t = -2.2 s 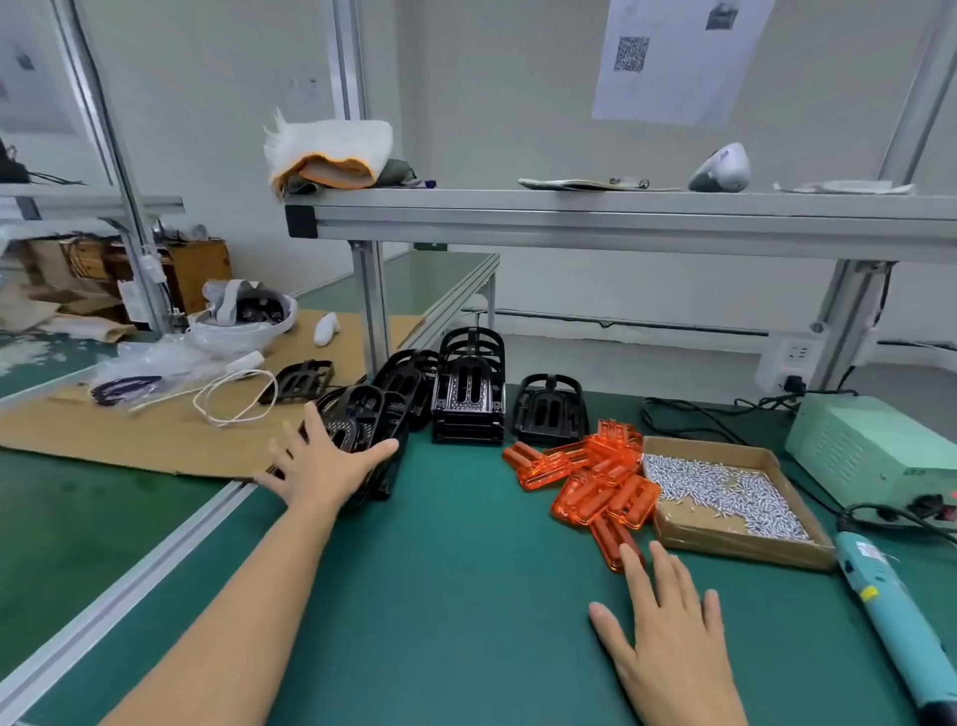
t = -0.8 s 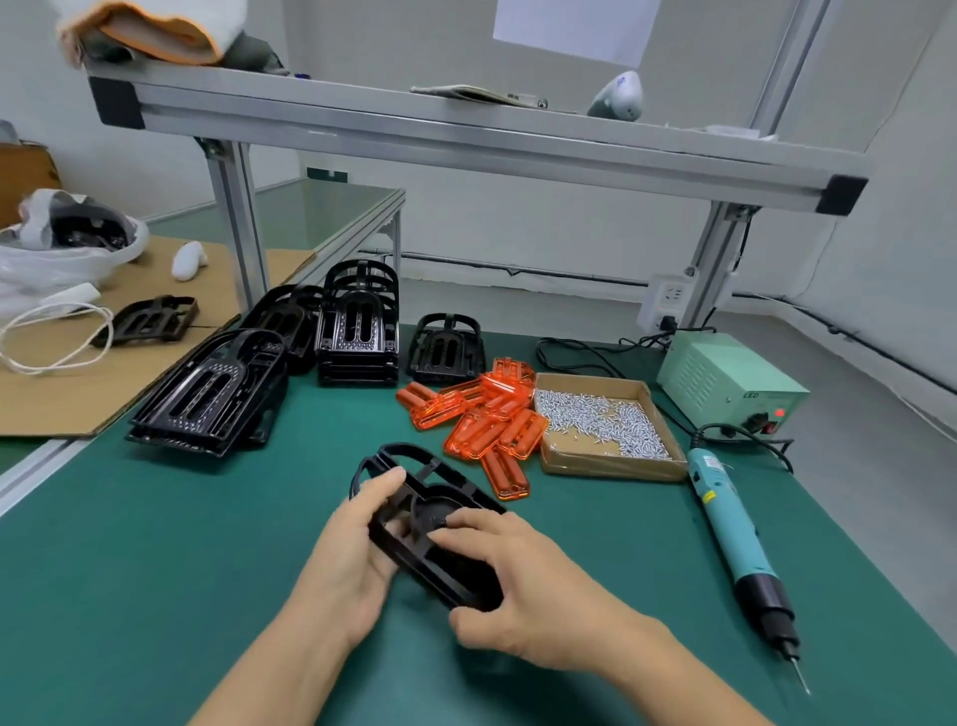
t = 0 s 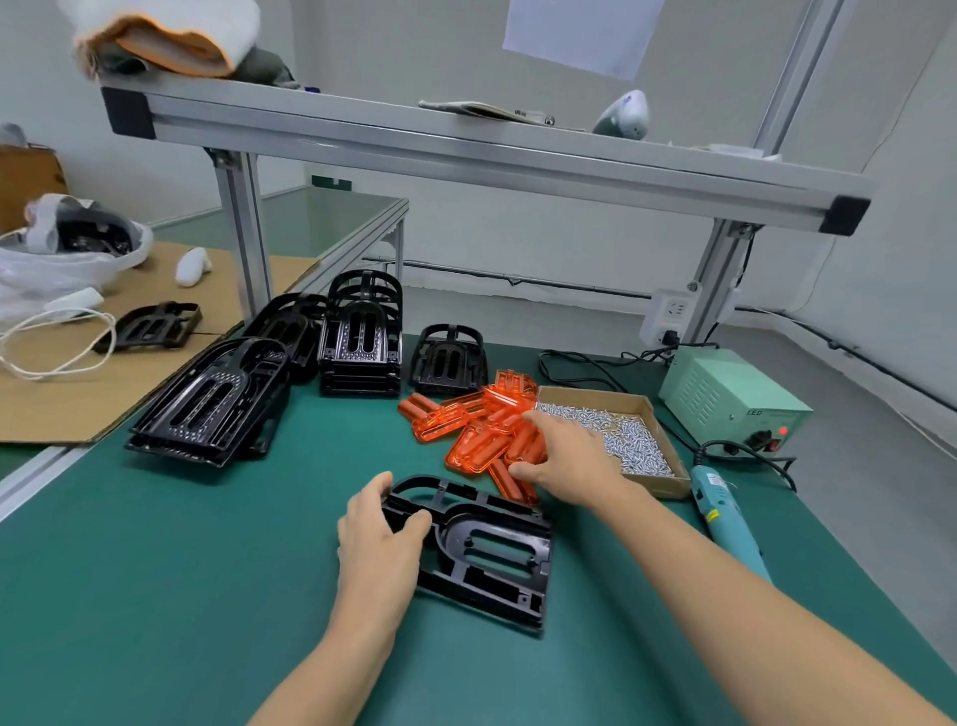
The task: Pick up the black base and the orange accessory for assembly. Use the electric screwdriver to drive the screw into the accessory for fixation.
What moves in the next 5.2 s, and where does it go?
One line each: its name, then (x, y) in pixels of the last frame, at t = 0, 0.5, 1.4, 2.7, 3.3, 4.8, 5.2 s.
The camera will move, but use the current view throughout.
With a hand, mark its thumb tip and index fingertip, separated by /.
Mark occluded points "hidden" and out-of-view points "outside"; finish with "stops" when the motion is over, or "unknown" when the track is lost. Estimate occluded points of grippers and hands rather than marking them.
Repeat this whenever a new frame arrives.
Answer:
orange plastic accessory: hidden (522, 429) (519, 501) (505, 549) (521, 546) (532, 548) (532, 548)
teal electric screwdriver: (733, 536) (733, 536) (733, 536) (733, 536) (756, 563) (811, 523) (858, 434)
left hand: (420, 509)/(390, 464) (527, 474)/(525, 395) (495, 521)/(509, 426) (445, 517)/(446, 478) (535, 497)/(539, 506) (601, 464)/(606, 450) (550, 508)/(557, 495)
right hand: (504, 460)/(524, 406) (552, 399)/(478, 437) (547, 491)/(547, 505) (532, 511)/(524, 513) (699, 505)/(715, 472) (744, 531)/(753, 520) (802, 408)/(807, 384)

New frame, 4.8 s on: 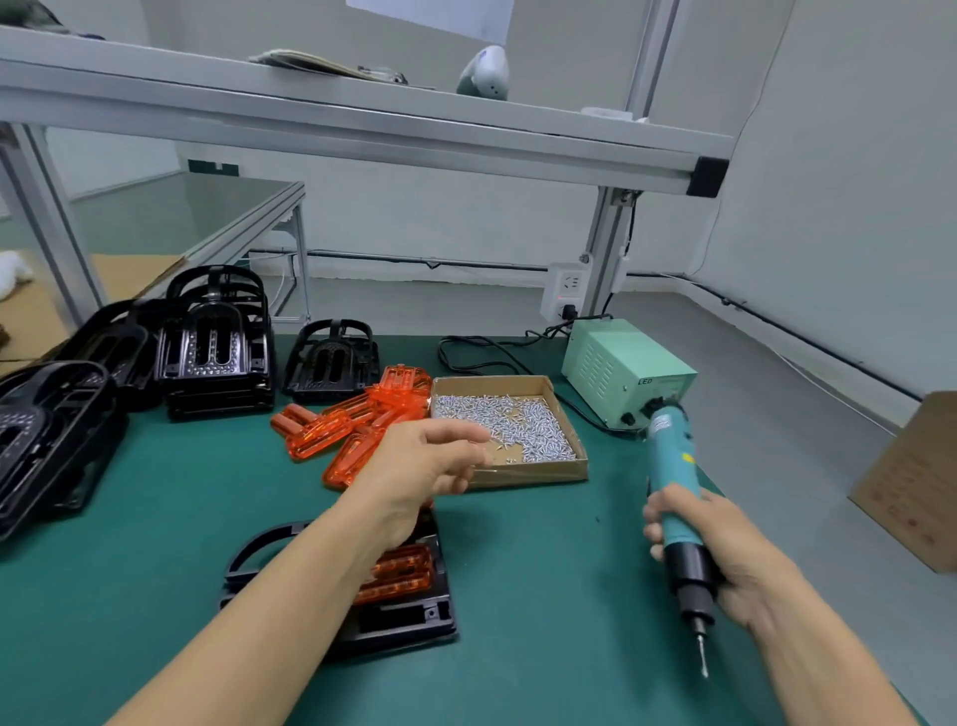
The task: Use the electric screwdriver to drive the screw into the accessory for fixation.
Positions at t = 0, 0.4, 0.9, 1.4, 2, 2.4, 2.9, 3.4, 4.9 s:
teal electric screwdriver: (680, 509) (708, 419) (610, 419) (580, 426) (599, 433) (586, 420) (503, 407) (457, 411) (454, 418)
small silver screw: hidden hidden (393, 532) (377, 542) (393, 538) (393, 540) (412, 563) (403, 567) hidden
left hand: (487, 462)/(491, 446) (419, 529)/(430, 511) (389, 568)/(397, 537) (384, 562)/(396, 540) (388, 555)/(408, 540) (386, 557)/(402, 507) (417, 645)/(433, 557) (401, 621)/(430, 555) (419, 612)/(431, 568)
right hand: (637, 508)/(645, 495) (664, 385)/(669, 357) (584, 362)/(592, 355) (559, 366)/(572, 353) (557, 383)/(572, 363) (542, 378)/(557, 361) (467, 397)/(485, 377) (435, 406)/(449, 387) (428, 434)/(425, 405)

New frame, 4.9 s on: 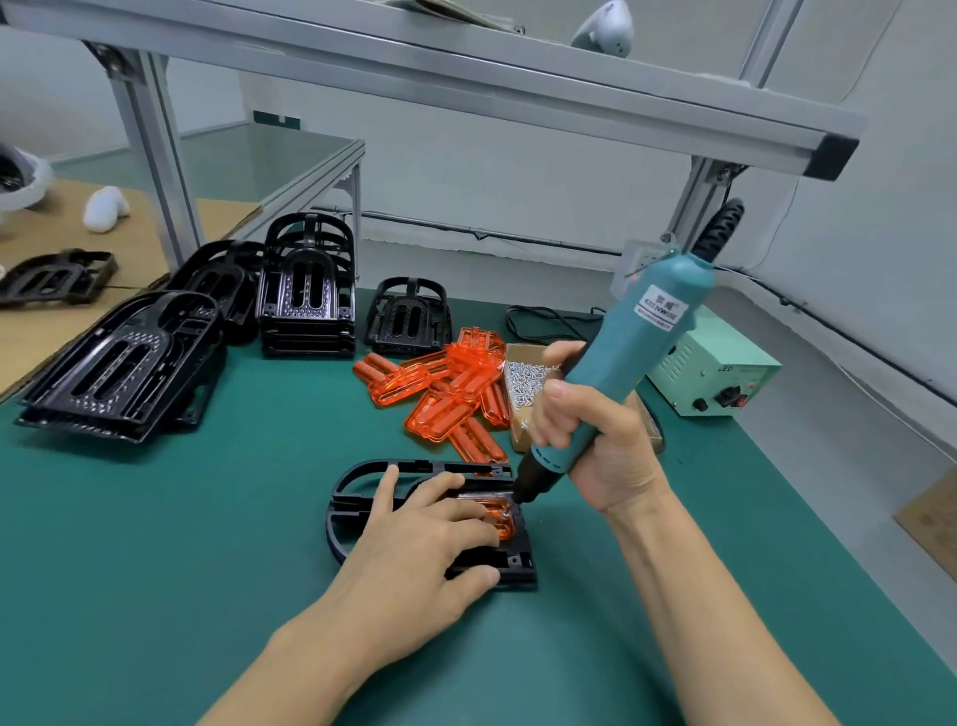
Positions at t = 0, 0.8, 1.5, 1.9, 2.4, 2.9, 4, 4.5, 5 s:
teal electric screwdriver: (616, 367) (757, 426) (794, 422) (788, 424) (779, 425) (769, 423) (764, 392) (734, 370) (732, 374)
small silver screw: hidden hidden hidden hidden hidden hidden (507, 457) (488, 455) (489, 459)
left hand: (506, 555)/(512, 519) (522, 520)/(519, 502) (584, 484)/(585, 456) (591, 467)/(573, 476) (565, 395)/(569, 391) (575, 406)/(570, 411) (509, 468)/(511, 453) (489, 470)/(496, 460) (489, 465)/(495, 452)
right hand: (536, 390)/(538, 361) (683, 392)/(710, 385) (726, 389)/(758, 382) (725, 394)/(748, 385) (704, 402)/(729, 390) (691, 401)/(714, 391) (704, 355)/(735, 349) (676, 334)/(704, 326) (665, 345)/(687, 333)

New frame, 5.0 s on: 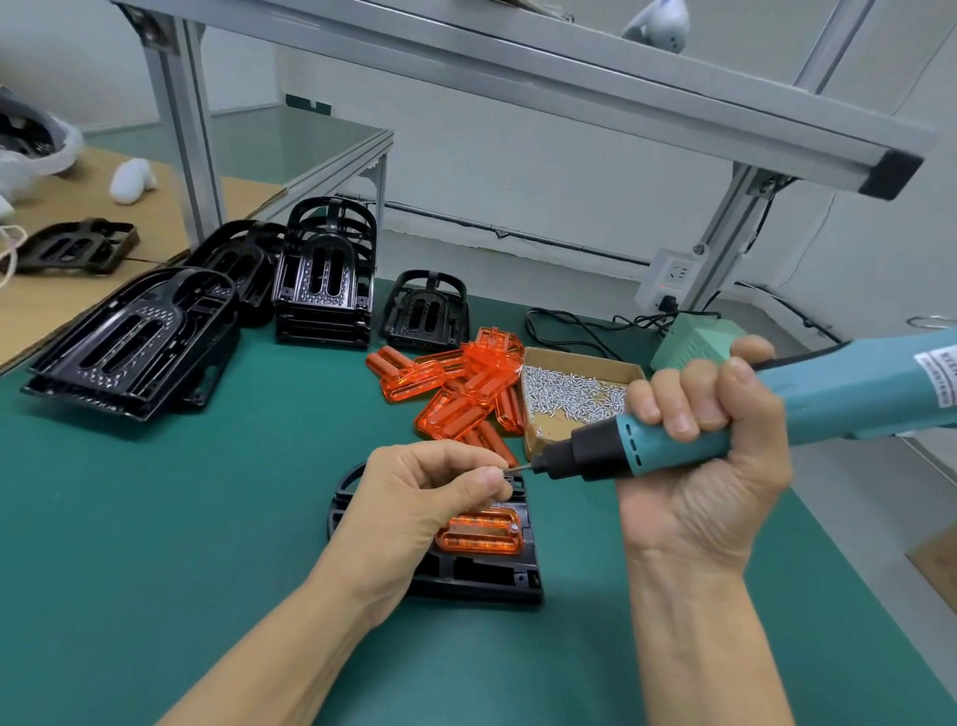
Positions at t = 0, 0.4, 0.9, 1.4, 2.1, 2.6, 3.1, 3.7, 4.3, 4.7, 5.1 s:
teal electric screwdriver: (785, 404) (773, 412) hidden hidden hidden hidden hidden (864, 509) (782, 554) (767, 562) (773, 566)
small silver screw: (505, 472) (497, 463) (458, 511) hidden hidden hidden hidden hidden hidden hidden hidden
left hand: (505, 479)/(511, 465) (497, 478)/(503, 450) (430, 473)/(421, 453) (423, 486)/(419, 445) (425, 489)/(419, 446) (423, 488)/(419, 445) stops
right hand: (708, 366)/(737, 355) (687, 365)/(719, 356) (539, 366)/(558, 342) (465, 369)/(476, 345) (436, 379)/(448, 340) (426, 394)/(452, 383) (545, 327)/(568, 313) (772, 435)/(775, 456) (707, 490)/(750, 520) (682, 495)/(740, 512) (679, 490)/(736, 505)

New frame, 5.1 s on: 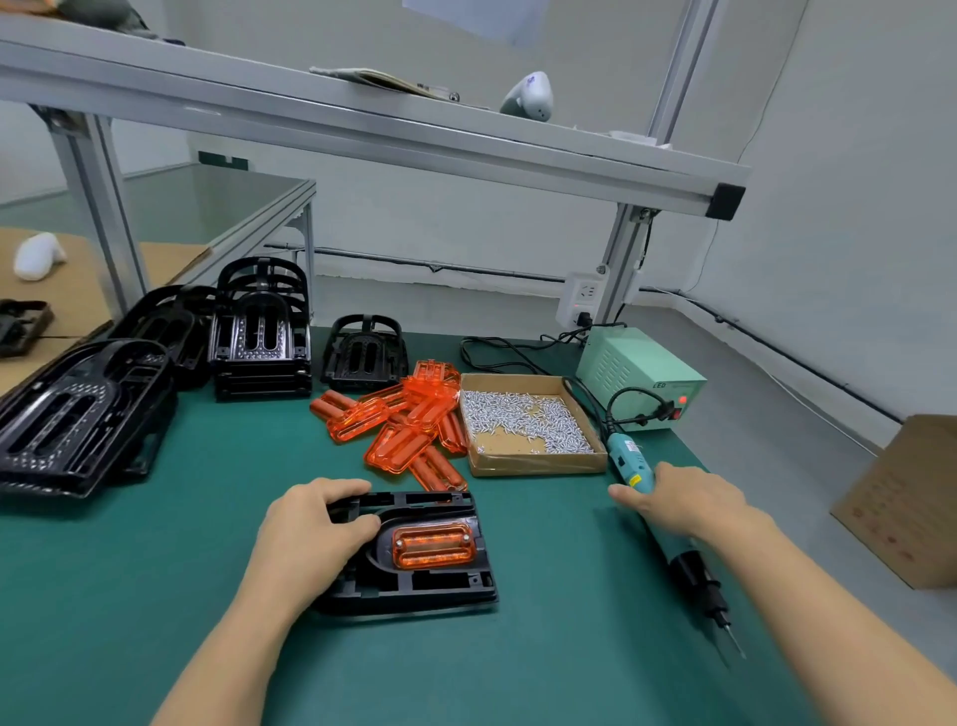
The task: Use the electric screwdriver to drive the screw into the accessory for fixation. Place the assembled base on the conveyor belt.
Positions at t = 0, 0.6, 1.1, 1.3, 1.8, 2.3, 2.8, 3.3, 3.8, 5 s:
black plastic base: (399, 554) (401, 553) (395, 556) (407, 566) (335, 515) (37, 540) outside outside outside outside
orange plastic accessory: (434, 546) (434, 546) (427, 549) (431, 557) (359, 524) (42, 573) outside outside outside outside
teal electric screwdriver: (661, 521) (632, 526) stops
left hand: (372, 517)/(370, 481) (371, 516)/(373, 479) (376, 518)/(378, 481) (375, 520)/(384, 483) (274, 504)/(212, 448) outside outside outside outside outside
right hand: (607, 481)/(658, 486) (553, 458)/(560, 405) (411, 512)/(393, 470) (398, 518)/(392, 479) (359, 475)/(358, 456) (65, 513)/(69, 467) outside outside outside (91, 472)/(122, 401)

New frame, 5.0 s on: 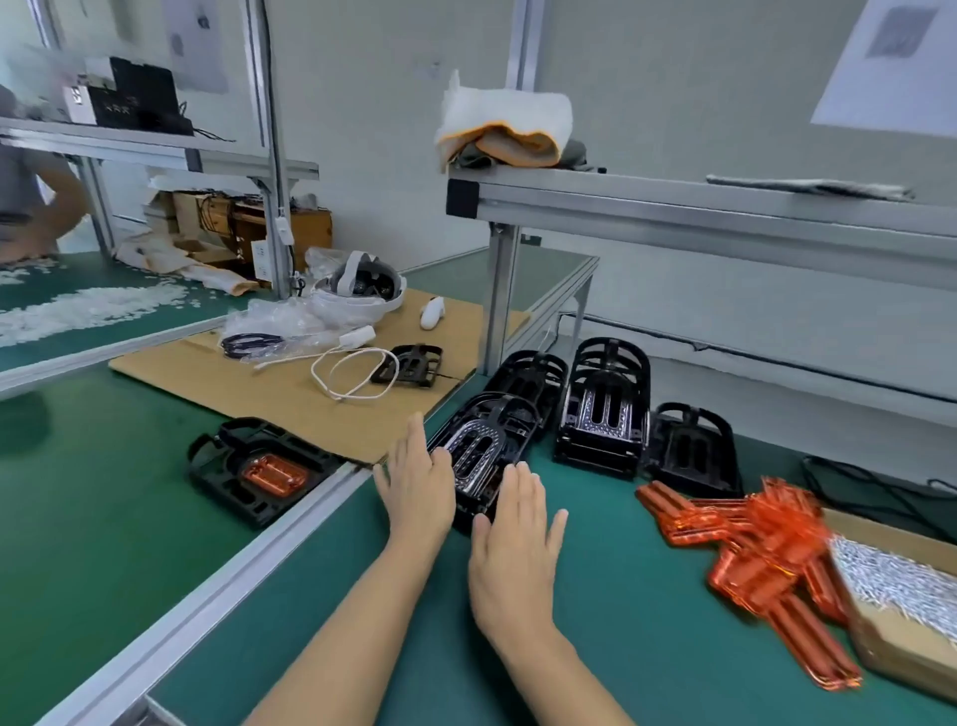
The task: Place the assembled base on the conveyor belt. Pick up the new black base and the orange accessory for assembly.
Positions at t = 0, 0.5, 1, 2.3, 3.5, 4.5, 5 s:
black plastic base: (478, 449) (478, 449) (478, 449) (489, 445) (672, 512) outside outside
left hand: (431, 451)/(411, 406) (419, 454)/(418, 421) (426, 457)/(423, 416) (493, 491)/(448, 413) (638, 499)/(640, 469) (670, 642)/(695, 587) (682, 649)/(714, 604)
right hand: (495, 505)/(522, 452) (480, 503)/(519, 461) (485, 502)/(523, 461) (509, 475)/(524, 463) (715, 566)/(709, 522) (862, 681)/(850, 660) (805, 653)/(865, 673)

